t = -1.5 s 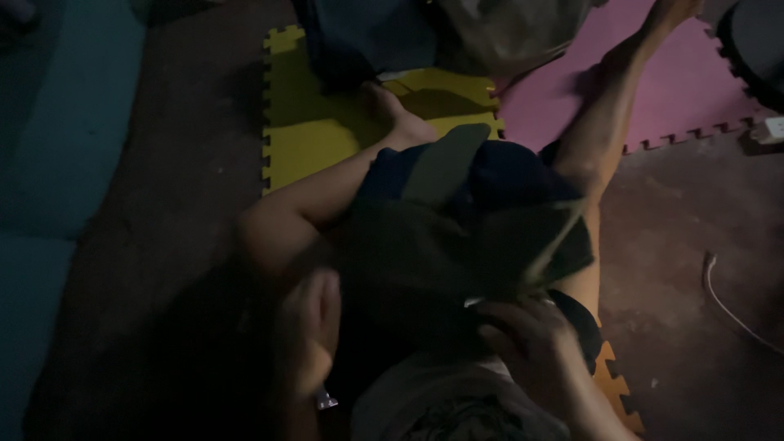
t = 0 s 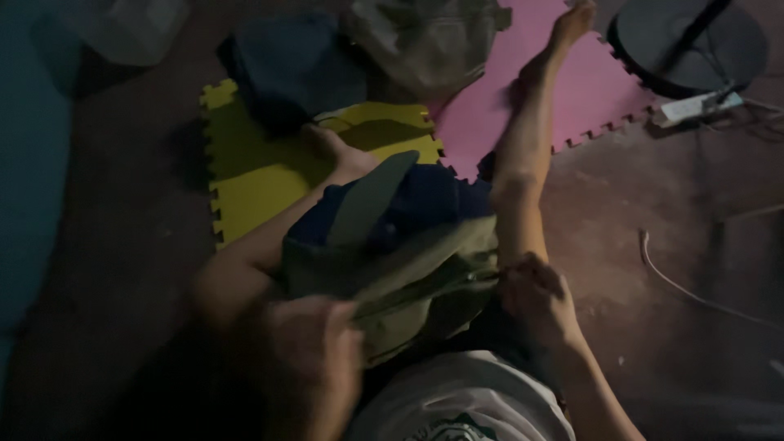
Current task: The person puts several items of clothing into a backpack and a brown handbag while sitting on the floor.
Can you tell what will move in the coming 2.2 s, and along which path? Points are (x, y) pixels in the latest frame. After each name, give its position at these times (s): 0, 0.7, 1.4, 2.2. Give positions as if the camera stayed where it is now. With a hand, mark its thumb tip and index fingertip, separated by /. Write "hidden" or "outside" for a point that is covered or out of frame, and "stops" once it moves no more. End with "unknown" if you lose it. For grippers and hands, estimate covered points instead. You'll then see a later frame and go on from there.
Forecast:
left hand: (360, 332)/(354, 307) (468, 291)/(448, 302) (476, 333)/(454, 341) (310, 199)/(302, 189)
right hand: (522, 269)/(513, 269) (480, 270)/(484, 267) (501, 281)/(498, 276) (488, 184)/(467, 174)

